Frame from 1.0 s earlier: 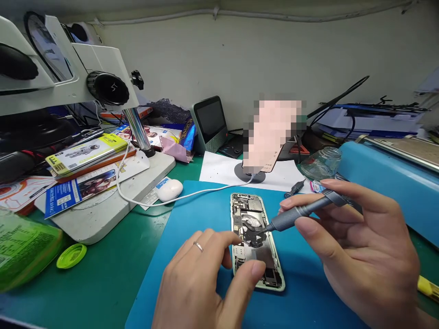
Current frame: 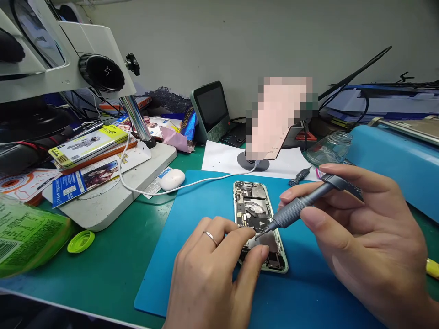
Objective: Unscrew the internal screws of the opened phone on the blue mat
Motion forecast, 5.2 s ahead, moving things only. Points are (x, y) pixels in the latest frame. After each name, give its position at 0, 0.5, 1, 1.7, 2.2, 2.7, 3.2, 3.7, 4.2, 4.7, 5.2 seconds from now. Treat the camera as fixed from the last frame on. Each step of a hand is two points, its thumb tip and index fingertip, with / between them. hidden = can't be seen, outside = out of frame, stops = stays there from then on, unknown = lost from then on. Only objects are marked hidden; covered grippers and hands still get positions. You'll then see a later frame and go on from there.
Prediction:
left hand: (248, 239)/(256, 237) (250, 241)/(257, 239) (248, 240)/(259, 244) (246, 242)/(261, 246) (247, 242)/(261, 240) (247, 243)/(262, 239) (248, 244)/(263, 240) (248, 244)/(262, 240) (247, 243)/(262, 240) (250, 246)/(264, 242) (248, 243)/(263, 247)
right hand: (298, 201)/(323, 170) (298, 201)/(321, 170) (296, 200)/(320, 168) (294, 199)/(318, 168) (300, 203)/(322, 167) (296, 203)/(318, 168) (296, 206)/(320, 169) (294, 205)/(316, 168) (297, 203)/(317, 167) (294, 202)/(314, 166) (294, 204)/(318, 165)

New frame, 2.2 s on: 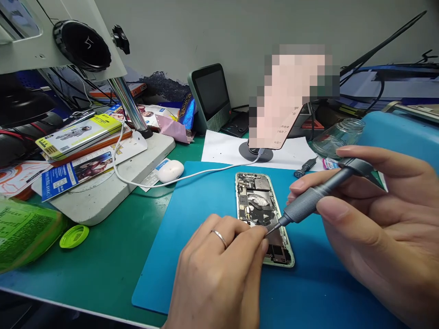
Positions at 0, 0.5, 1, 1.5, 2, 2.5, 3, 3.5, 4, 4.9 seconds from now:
grey precision screwdriver: (317, 193) (317, 194) (317, 194) (316, 193) (316, 193) (318, 193) (318, 194) (318, 194) (319, 193) (318, 204)
left hand: (253, 237)/(268, 235) (252, 237)/(269, 233) (253, 238)/(269, 235) (253, 238)/(269, 235) (252, 237)/(269, 234) (255, 241)/(271, 237) (253, 238)/(270, 242) (255, 239)/(268, 252) (258, 240)/(267, 244) (245, 242)/(232, 204)
right hand: (317, 194)/(347, 152) (313, 195)/(343, 153) (310, 198)/(345, 155) (309, 197)/(340, 153) (312, 194)/(342, 152) (309, 193)/(338, 151) (308, 196)/(343, 149) (308, 195)/(338, 149) (308, 196)/(339, 151) (301, 212)/(356, 162)

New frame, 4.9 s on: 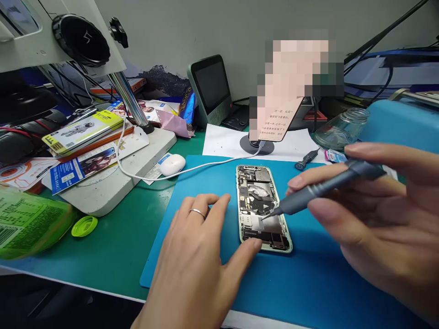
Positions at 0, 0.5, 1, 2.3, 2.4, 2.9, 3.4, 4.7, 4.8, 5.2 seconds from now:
grey precision screwdriver: (316, 190) (285, 210) (273, 206) (266, 210) (263, 210) (265, 217) (264, 223) (267, 219) (268, 219) (273, 218)
left hand: (245, 230)/(234, 195) (252, 236)/(243, 205) stops
right hand: (300, 200)/(353, 147) (277, 219)/(280, 180) (272, 220)/(279, 177) (270, 224)/(262, 183) (269, 224)/(264, 185) (271, 223)/(257, 193) (271, 227)/(260, 204) (270, 224)/(257, 190) (268, 226)/(253, 198) (267, 226)/(252, 207)

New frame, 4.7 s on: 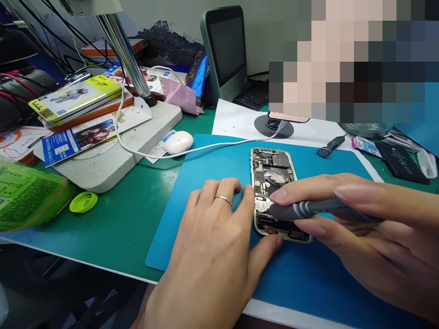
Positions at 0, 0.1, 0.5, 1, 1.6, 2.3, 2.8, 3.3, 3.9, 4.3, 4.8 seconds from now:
grey precision screwdriver: (308, 209) (309, 210) (310, 208) (309, 205) (305, 200) (304, 208) (307, 205) (309, 209) (311, 198) (317, 201) (313, 205)
right hand: (298, 214)/(321, 170) (295, 216)/(307, 182) (294, 216)/(287, 194) (296, 210)/(325, 180) unknown

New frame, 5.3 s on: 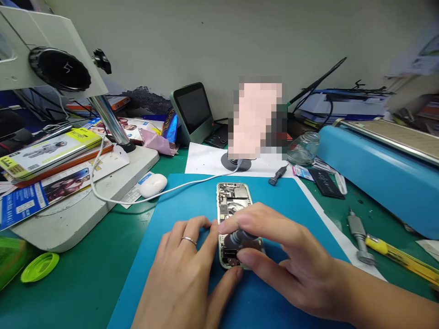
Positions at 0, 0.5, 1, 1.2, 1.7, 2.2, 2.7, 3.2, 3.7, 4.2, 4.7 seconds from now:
grey precision screwdriver: (237, 239) (243, 241) (239, 225) (237, 221) (236, 216) (235, 224) (234, 226) (232, 230) (262, 192) (265, 174) (264, 177)
right hand: (247, 253)/(232, 224) (247, 254)/(234, 232) (241, 245)/(232, 203) (242, 232)/(232, 192) (240, 227)/(233, 187) (240, 237)/(235, 196) (242, 237)/(233, 198) (242, 241)/(229, 208) (259, 199)/(272, 156) (262, 166)/(262, 153) (263, 166)/(262, 150)

